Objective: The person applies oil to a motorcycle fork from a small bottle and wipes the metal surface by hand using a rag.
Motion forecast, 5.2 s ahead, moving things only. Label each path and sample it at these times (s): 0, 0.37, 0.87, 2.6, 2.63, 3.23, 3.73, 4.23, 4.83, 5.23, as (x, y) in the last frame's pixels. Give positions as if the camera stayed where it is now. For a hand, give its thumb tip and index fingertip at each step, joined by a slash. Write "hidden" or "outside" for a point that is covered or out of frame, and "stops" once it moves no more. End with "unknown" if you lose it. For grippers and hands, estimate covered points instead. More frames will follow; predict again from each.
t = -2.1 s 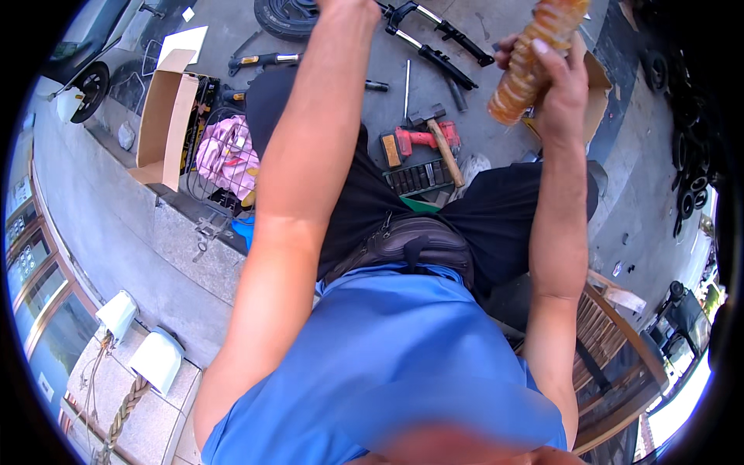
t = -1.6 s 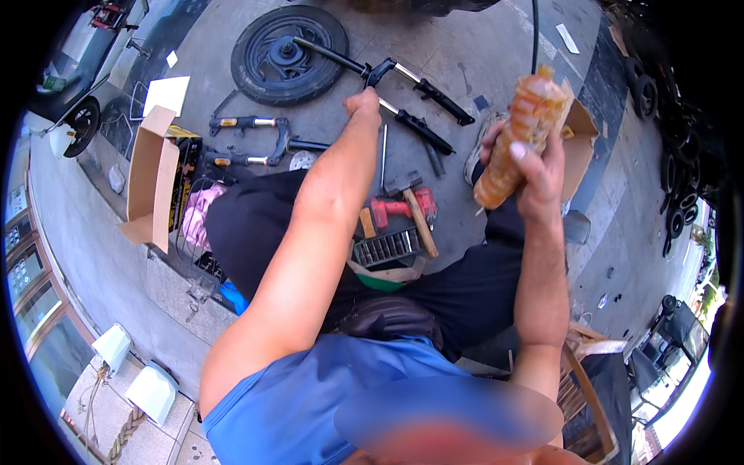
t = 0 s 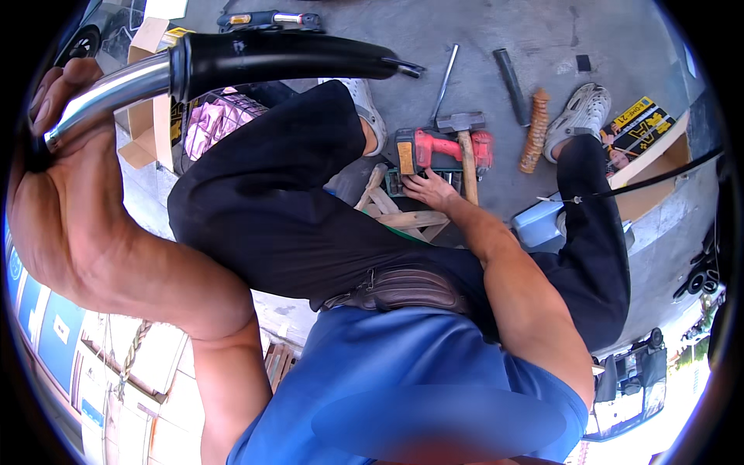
black motorcycle front fork: (174, 72) (157, 133) outside hidden hidden hidden outside outside (619, 3) outside
ribbed amber grease bottle: (535, 130) (535, 130) (535, 130) (712, 284) (714, 279) (680, 120) hidden hidden (676, 104) (684, 106)
red cordless impact wrench: (442, 148) (467, 113) (493, 98) stops
green tray of sockets: (425, 184) (439, 147) (460, 131) stops
wooden-handled hammer: (467, 155) (490, 132) (513, 115) stops
wooden folding stool with green straps: (398, 219) (398, 219) (405, 204) (462, 192) stops
right hand: (423, 195)/(406, 189) (436, 155)/(419, 142) (386, 205)/(396, 205) unknown

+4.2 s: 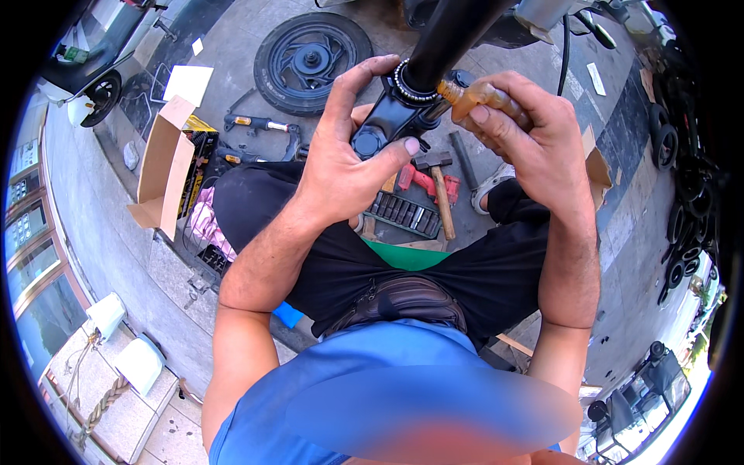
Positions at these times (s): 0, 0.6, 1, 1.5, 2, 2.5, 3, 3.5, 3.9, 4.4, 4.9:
black motorcycle front fork: (406, 105) (411, 105) (413, 104) (412, 103) (416, 103) (421, 104) (421, 102) (420, 101) (423, 101) stops
ribbed amber grease bottle: (486, 110) (485, 124) (487, 121) (486, 119) (486, 124) (494, 118) (485, 124) (488, 124) (497, 125) (493, 129) (479, 134)
left hand: (414, 146)/(388, 60) (423, 149)/(393, 63) (425, 148)/(396, 62) (428, 148)/(398, 62) (433, 150)/(403, 67) (434, 152)/(405, 66) (439, 152)/(404, 60) (439, 150)/(407, 63) (446, 154)/(408, 62) (443, 155)/(403, 67) (448, 158)/(408, 72)
right hand: (473, 110)/(475, 92) (471, 125)/(475, 111) (473, 121)/(480, 110) (473, 121)/(479, 110) (472, 126)/(477, 115) (482, 120)/(487, 106) (473, 125)/(481, 114) (473, 120)/(483, 111) (486, 119)/(496, 114) (481, 123)/(487, 114) (467, 129)/(473, 117)

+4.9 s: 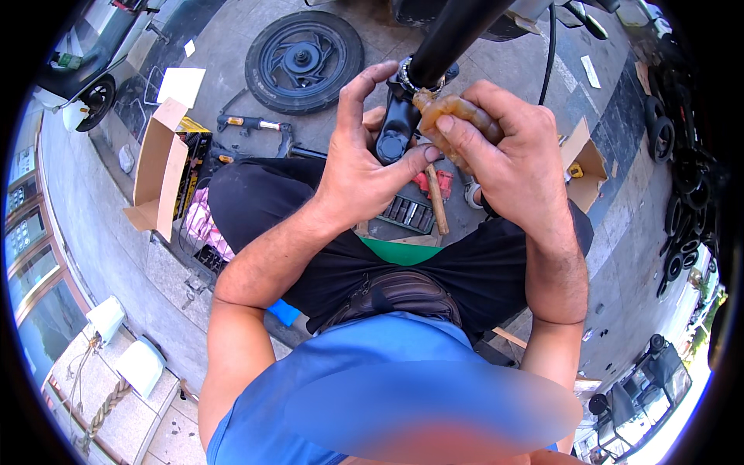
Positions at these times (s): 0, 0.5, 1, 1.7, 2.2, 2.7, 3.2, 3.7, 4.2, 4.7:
black motorcycle front fork: (410, 95) (413, 95) (417, 96) (417, 104) (419, 95) (385, 83) (313, 75) (315, 82) (365, 118) (431, 101)
ribbed amber grease bottle: (460, 128) (471, 125) (477, 129) (501, 137) (467, 127) (485, 140) (457, 132) (420, 116) stops
left hand: (432, 153)/(389, 68) (439, 155)/(394, 67) (437, 154)/(394, 71) (428, 157)/(379, 69) (432, 154)/(382, 67) (403, 132)/(346, 52) (336, 109)/(274, 52) (328, 124)/(271, 57) (325, 170)/(307, 45) (447, 185)/(377, 50)
right hand: (448, 123)/(456, 111) (464, 118)/(469, 107) (471, 116)/(477, 106) (481, 121)/(483, 119) (461, 116)/(470, 108) (478, 116)/(471, 112) (433, 123)/(444, 110) (404, 94)/(413, 63) (415, 177)/(423, 164) (436, 175)/(447, 161)

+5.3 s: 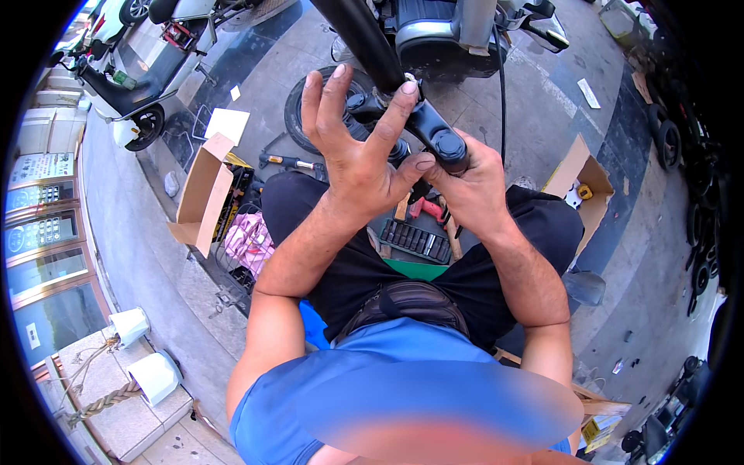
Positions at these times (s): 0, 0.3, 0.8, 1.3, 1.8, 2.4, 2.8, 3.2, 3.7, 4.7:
black motorcycle front fork: (413, 113) (419, 112) (418, 112) (419, 107) (421, 103) (427, 100) (426, 97) stops
left hand: (435, 157)/(413, 94) (418, 161)/(400, 100) (418, 165)/(391, 98) (420, 163)/(387, 88) (433, 163)/(395, 81) (440, 164)/(407, 81) (427, 158)/(391, 79) (429, 159)/(395, 76) (426, 148)/(386, 69) (422, 151)/(386, 75)
right hand: (415, 158)/(426, 152) (422, 161)/(430, 151) (428, 165)/(433, 155) (430, 160)/(436, 151) (429, 157)/(434, 144) (433, 153)/(439, 140) (432, 151)/(440, 139) (434, 145)/(441, 134) stops

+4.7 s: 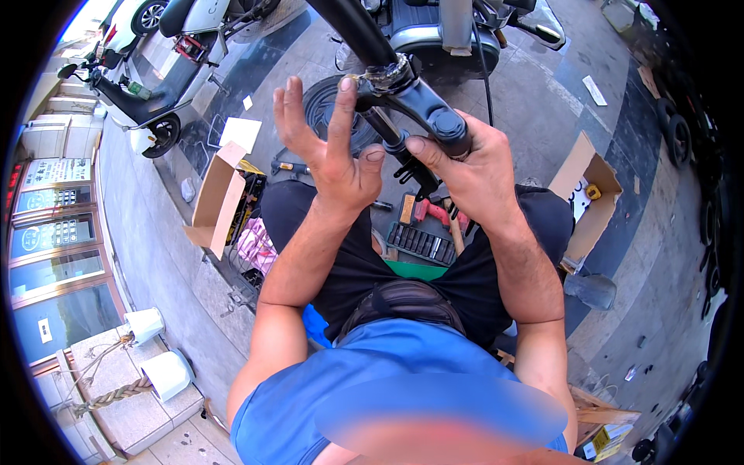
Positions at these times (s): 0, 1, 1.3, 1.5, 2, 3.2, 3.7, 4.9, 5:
black motorcycle front fork: (399, 95) (401, 94) (403, 94) (401, 96) (398, 101) (393, 117) (396, 112) (428, 93) (427, 93)
left hand: (392, 151)/(357, 83) (384, 166)/(378, 73) (368, 166)/(374, 87) (356, 142)/(359, 84) (349, 92)/(346, 45) (355, 117)/(374, 54) (386, 125)/(376, 50) (273, 82)/(339, 43) (278, 80)/(338, 42)
right hand: (408, 144)/(422, 138) (409, 144)/(420, 135) (410, 145)/(422, 137) (409, 146)/(420, 138) (415, 154)/(424, 142) (416, 171)/(424, 154) (415, 169)/(423, 151) (452, 147)/(455, 151) (456, 143)/(456, 150)

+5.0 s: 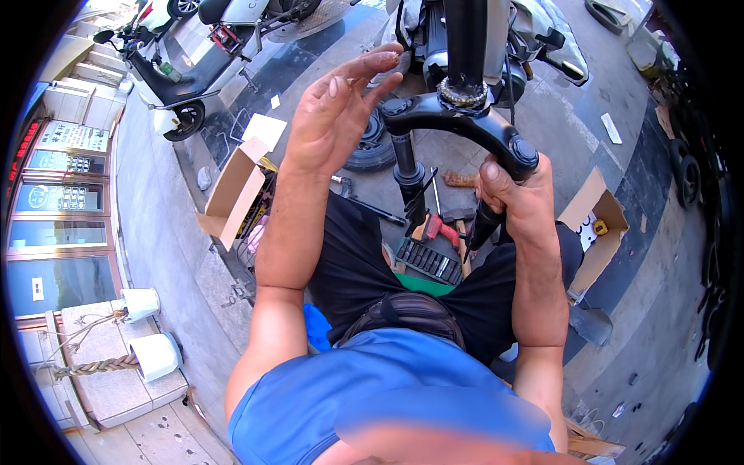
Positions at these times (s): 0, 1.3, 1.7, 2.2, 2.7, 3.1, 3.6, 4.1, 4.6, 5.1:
black motorcycle front fork: (460, 116) (468, 125) (473, 119) (466, 124) (458, 138) (467, 170) (535, 197) (542, 209) (548, 219) (547, 221)
left hand: (332, 84)/(387, 58) (433, 145)/(437, 70) (472, 183)/(451, 84) (464, 188)/(437, 107) (335, 91)/(416, 106) (331, 105)/(445, 82) (372, 142)/(496, 135) (330, 187)/(505, 121) (428, 321)/(482, 124) (482, 305)/(496, 166)
right hand: (481, 164)/(480, 171) (477, 180)/(485, 179) (492, 176)/(487, 182) (477, 176)/(481, 181) (489, 198)/(485, 196) (496, 170)/(479, 146) (525, 140)/(493, 140) (529, 142)/(498, 149) (544, 163)/(506, 165) (527, 162)/(504, 170)

